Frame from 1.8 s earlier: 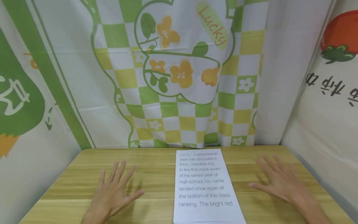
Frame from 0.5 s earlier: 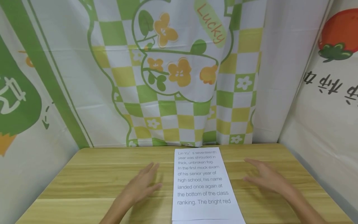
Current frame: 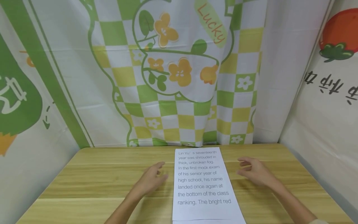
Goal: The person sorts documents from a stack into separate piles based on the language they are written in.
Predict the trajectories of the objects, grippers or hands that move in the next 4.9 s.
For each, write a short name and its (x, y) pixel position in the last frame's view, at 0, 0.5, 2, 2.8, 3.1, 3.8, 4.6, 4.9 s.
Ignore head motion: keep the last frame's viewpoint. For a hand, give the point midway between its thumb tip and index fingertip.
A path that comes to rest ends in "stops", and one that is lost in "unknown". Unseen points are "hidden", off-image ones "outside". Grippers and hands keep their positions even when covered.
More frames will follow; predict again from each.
white sheet with English text: (203, 179) (203, 179) (203, 179) (204, 178) (203, 178) (193, 180) (177, 179) (169, 179)
left hand: (163, 167) (169, 165) (175, 162) (173, 164) (172, 164) (163, 164) (147, 165) (139, 165)
right hand: (231, 164) (225, 163) (217, 161) (217, 162) (217, 161) (210, 160) (196, 163) (190, 164)

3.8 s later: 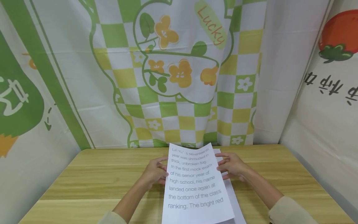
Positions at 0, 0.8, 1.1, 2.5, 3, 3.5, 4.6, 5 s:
white sheet with English text: (194, 180) (178, 180) (170, 180) (146, 184) (142, 183) (138, 183) stops
left hand: (163, 165) (148, 166) (140, 166) (117, 170) (116, 168) (111, 168) (114, 169) (134, 164)
right hand: (211, 161) (197, 164) (191, 165) (169, 176) (166, 175) (161, 175) (161, 175) (172, 171)

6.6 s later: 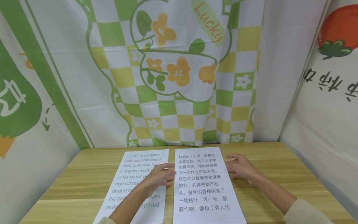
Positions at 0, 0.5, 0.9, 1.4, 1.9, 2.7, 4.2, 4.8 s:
white sheet with Chinese text: (204, 180) (204, 180) (203, 180) (203, 180) (204, 180) (205, 180) (209, 178) (217, 177)
left hand: (170, 167) (171, 167) (172, 167) (172, 166) (172, 165) (171, 165) (175, 168) (183, 167)
right hand: (221, 159) (221, 159) (221, 158) (221, 159) (219, 160) (220, 165) (226, 164) (233, 162)

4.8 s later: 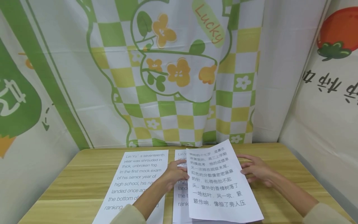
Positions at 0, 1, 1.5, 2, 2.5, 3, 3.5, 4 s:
white sheet with Chinese text: (216, 177) (234, 177) (244, 175) (255, 175) (261, 176) stops
left hand: (183, 168) (201, 169) (209, 167) (221, 169) (228, 170) (230, 169) stops
right hand: (233, 162) (246, 161) (255, 158) (266, 157) (270, 160) (271, 162) (270, 161) (269, 159)

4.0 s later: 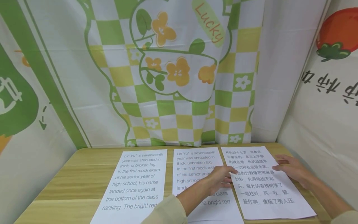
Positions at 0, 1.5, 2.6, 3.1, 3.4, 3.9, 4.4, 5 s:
left hand: (231, 170) (214, 166) (176, 165) (171, 167) stops
right hand: (267, 160) (242, 153) (222, 161) (220, 162) (220, 162) (221, 162) (221, 163) (220, 165)

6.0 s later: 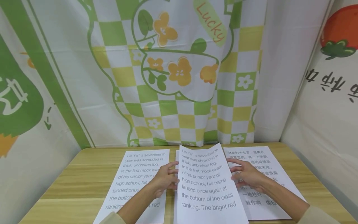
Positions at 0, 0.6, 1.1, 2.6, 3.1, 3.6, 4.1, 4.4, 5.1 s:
white sheet with English text: (206, 180) (204, 178) (198, 179) (171, 180) (160, 178) (151, 179) (145, 181) (141, 181) (138, 182)
left hand: (174, 170) (172, 169) (165, 169) (141, 169) (131, 168) (123, 169) (117, 170) (113, 170) (110, 169)
right hand: (223, 167) (222, 166) (217, 165) (192, 165) (186, 164) (177, 165) (170, 168) (168, 170) (165, 172)

